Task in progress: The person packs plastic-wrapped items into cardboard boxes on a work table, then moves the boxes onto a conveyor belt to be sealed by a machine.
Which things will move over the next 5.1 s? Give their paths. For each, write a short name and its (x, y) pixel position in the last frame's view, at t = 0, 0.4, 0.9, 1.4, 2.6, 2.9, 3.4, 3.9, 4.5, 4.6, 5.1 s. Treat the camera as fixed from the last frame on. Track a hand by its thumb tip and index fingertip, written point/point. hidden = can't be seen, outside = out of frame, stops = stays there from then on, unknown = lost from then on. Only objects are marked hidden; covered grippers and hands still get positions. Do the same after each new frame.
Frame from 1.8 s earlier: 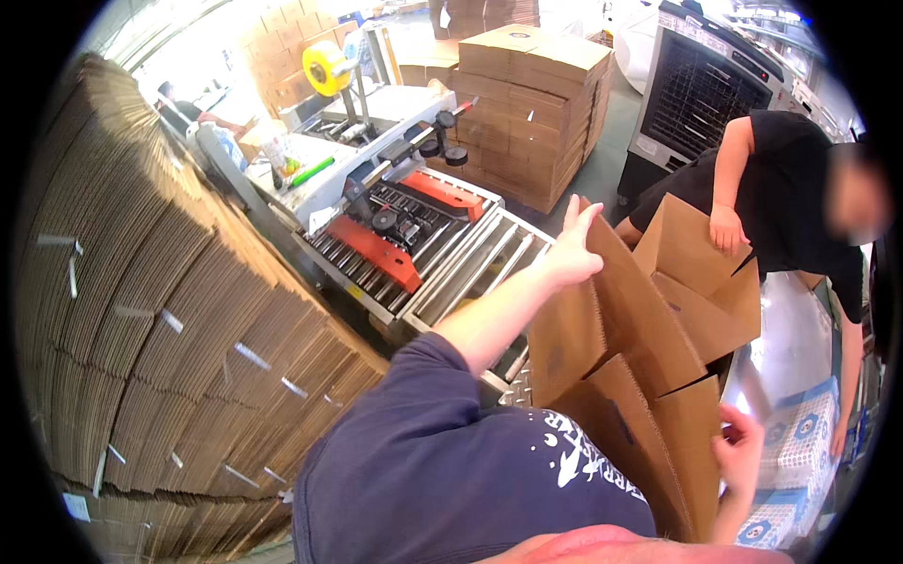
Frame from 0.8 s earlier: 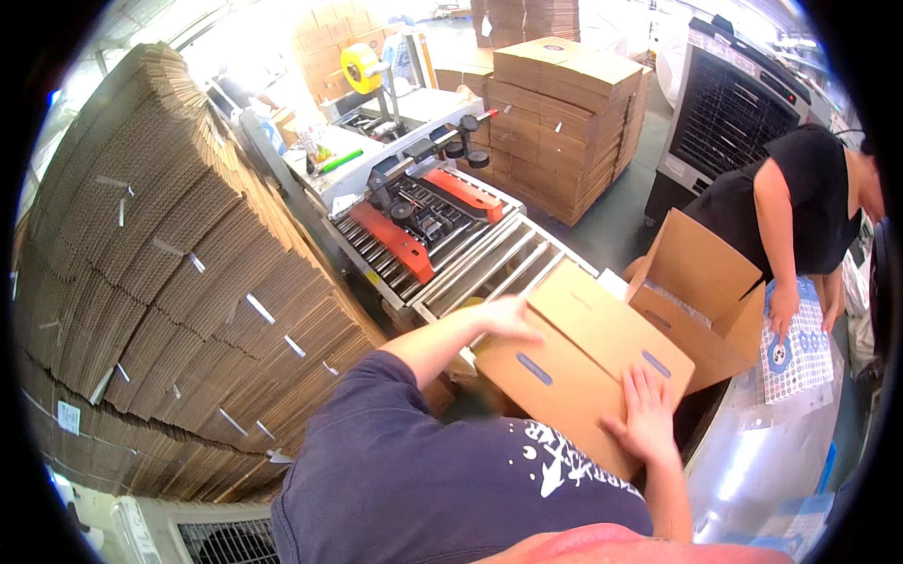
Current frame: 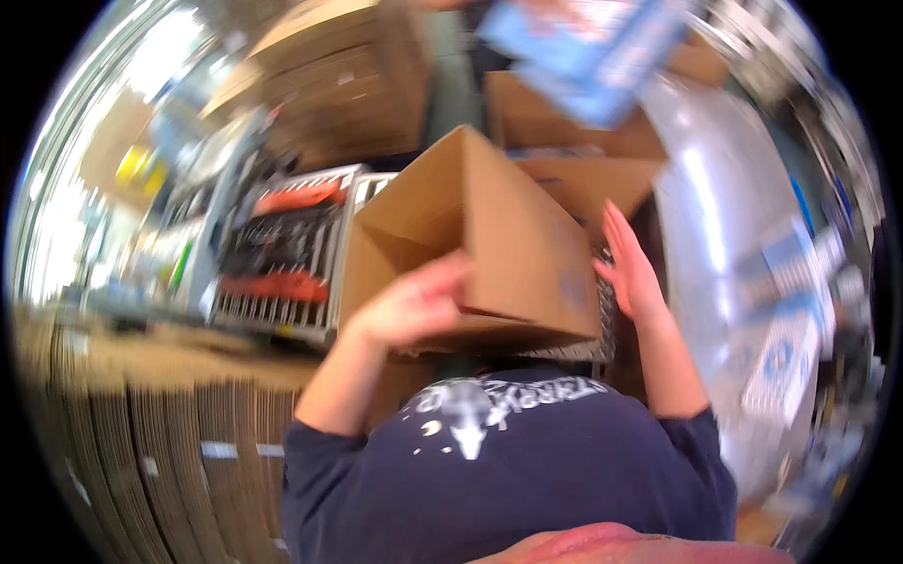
brown cardboard box: (473, 247) (556, 284) (549, 284) (519, 277) (586, 292) stops
three blue-and-white tissue packs: (783, 317) (783, 317) (783, 317) (783, 297) (732, 355) (752, 331) (670, 232) (559, 310) (596, 323) stops
left hand: (446, 306)/(466, 270) (465, 316)/(470, 276) (480, 311)/(458, 268) (452, 318)/(436, 290) (726, 327)/(730, 305) (693, 345)/(715, 322) (591, 184)/(613, 167) (533, 320)/(566, 279) (552, 348)/(568, 323) (572, 356)/(587, 337) (606, 330)/(613, 317)
right hand: (624, 239)/(609, 214) (687, 296)/(698, 268) (709, 329)/(720, 316) (809, 300)/(820, 295) (762, 404)/(756, 390) (743, 416)/(756, 389) (661, 406)/(665, 375) (752, 495)/(757, 493) (664, 550)/(660, 546) (663, 547)/(659, 545) outside

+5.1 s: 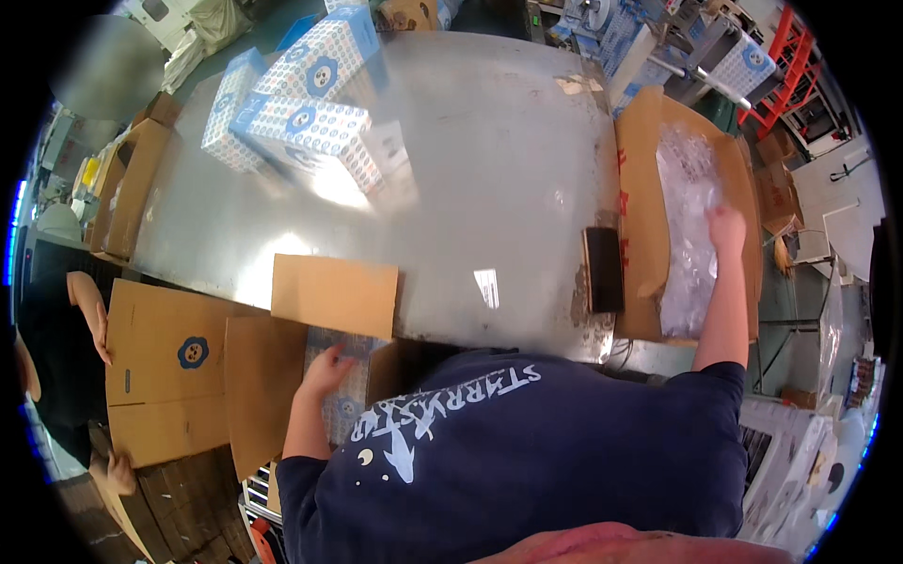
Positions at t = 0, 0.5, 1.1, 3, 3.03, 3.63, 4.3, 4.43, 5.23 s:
clear plastic adhesive hooks: hidden (310, 360) (276, 397) hidden hidden hidden hidden hidden hidden
three blue-and-white tissue packs: (299, 110) (299, 110) (299, 110) (325, 154) (318, 155) (319, 159) (355, 139) (345, 155) (318, 418)
left hand: (350, 361)/(341, 344) (291, 368)/(279, 338) (267, 416)/(264, 397) (348, 355)/(339, 343) (345, 358)/(334, 346) (325, 254)/(326, 241) (325, 194)/(311, 195) (334, 205)/(301, 204) (276, 429)/(264, 413)
right hand: (704, 210)/(708, 213) (326, 355)/(325, 347) (287, 382)/(283, 382) (374, 108)/(369, 74) (372, 112)/(366, 77) (288, 130)/(291, 105) (412, 87)/(409, 78) (416, 108)/(410, 99) (319, 281)/(306, 265)

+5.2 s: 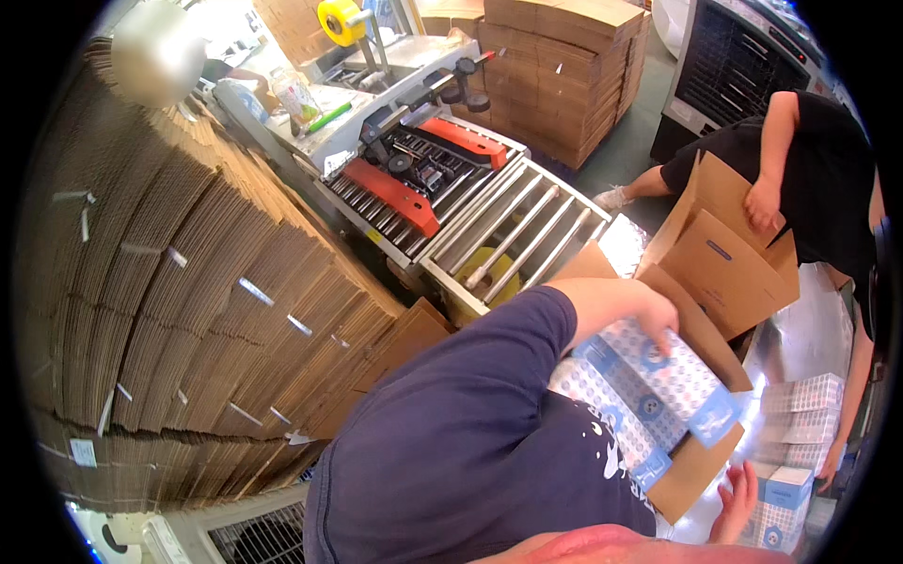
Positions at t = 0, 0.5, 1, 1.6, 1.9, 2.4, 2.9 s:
brown cardboard box: (656, 381) (656, 381) (608, 355) (627, 341) (605, 337) (504, 200) (473, 155)
three blue-and-white tissue packs: (642, 395) (626, 366) (614, 354) (614, 354) hidden hidden hidden
left hand: (665, 356)/(671, 339) (610, 359)/(638, 328) (570, 309)/(576, 285) (581, 342)/(599, 287) (589, 278)/(591, 265) (508, 168)/(505, 145) (471, 142)/(461, 126)
right hand: (728, 485)/(736, 468) (706, 409)/(711, 404) (703, 416)/(720, 411) (716, 320)/(719, 320) (669, 372)/(685, 372) (554, 219)/(583, 223) (500, 152)/(527, 153)

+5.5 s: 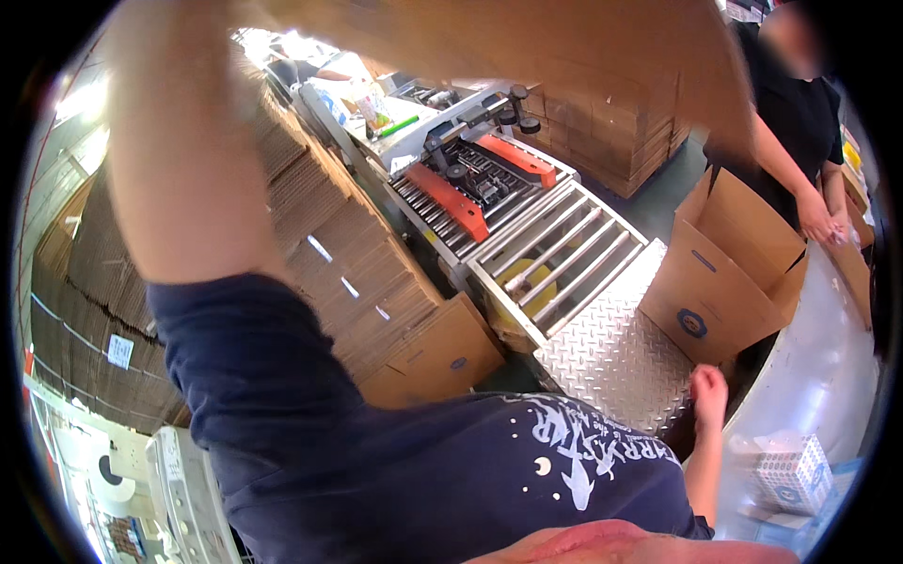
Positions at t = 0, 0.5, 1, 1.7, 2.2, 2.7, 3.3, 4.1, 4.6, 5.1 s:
brown cardboard box: hidden (622, 308) (589, 268) (624, 243) (668, 282) (694, 324) (662, 361) (649, 327) (661, 373) (705, 373)
right hand: (696, 378)/(694, 373) (683, 389)/(667, 344) (681, 324)/(674, 299) (705, 320)/(714, 293) (691, 302)/(701, 304) (790, 290)/(798, 274) (734, 433)/(737, 429) (655, 417)/(695, 407) unknown

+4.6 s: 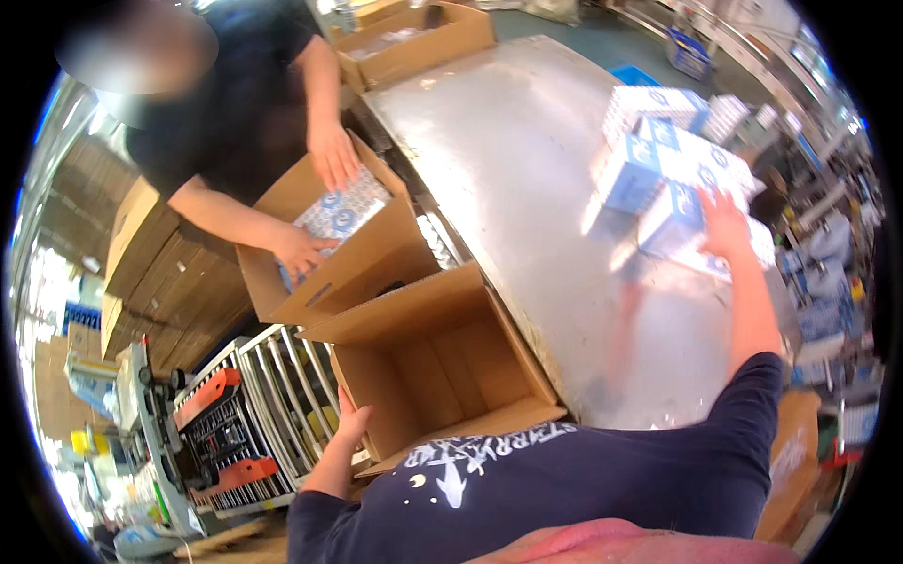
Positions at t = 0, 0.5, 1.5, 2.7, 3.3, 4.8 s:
brown cardboard box: (430, 367) (406, 406) stops
three blue-and-white tissue packs: (689, 195) (662, 205) (636, 254) (413, 428) stops
left hand: (367, 405)/(340, 380) (379, 418)/(354, 415) (571, 295)/(580, 256) (380, 417)/(381, 408) (395, 440)/(395, 404) (392, 345)/(407, 326)
right hand: (689, 241)/(691, 194) (693, 168)/(713, 154) (708, 309)/(702, 272) (744, 494)/(747, 496) (708, 489)/(710, 491) (455, 362)/(452, 347)

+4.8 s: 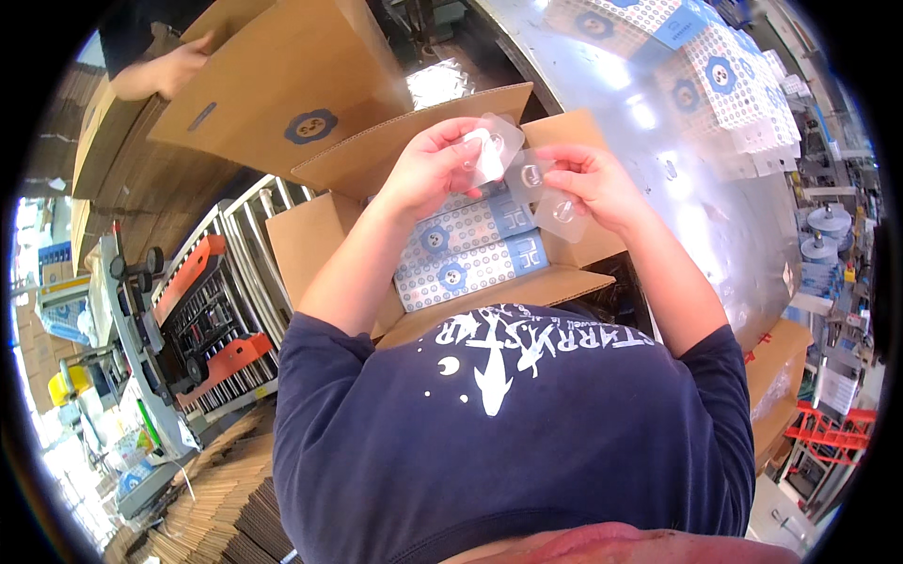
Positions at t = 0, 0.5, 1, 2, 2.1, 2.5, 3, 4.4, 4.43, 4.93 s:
brown cardboard box: (444, 226) (444, 226) (444, 226) (444, 226) (444, 226) (444, 226) (444, 226) (395, 235) (393, 234) (363, 248)
clear plastic adhesive hooks: (519, 172) (565, 191) (745, 322) hidden hidden hidden hidden hidden hidden hidden
three blue-and-white tissue packs: (720, 85) (720, 85) (720, 85) (743, 81) (733, 76) (739, 145) (736, 178) (351, 301) stops
left hand: (480, 144)/(490, 130) (514, 192)/(517, 156) (691, 255)/(725, 227) (723, 89)/(717, 68) (716, 78)/(706, 52) (701, 151)/(715, 123) (687, 188)/(667, 140) (354, 307)/(343, 283) (356, 310)/(343, 283) (357, 319)/(326, 279)
right hand: (547, 176)/(537, 162) (571, 174)/(563, 156) (752, 310)/(754, 308) (777, 119)/(790, 126) (754, 103)/(769, 108) (752, 198)/(762, 190) (750, 218)/(727, 208) (421, 192)/(427, 152) (437, 182)/(441, 138) (389, 234)/(375, 215)

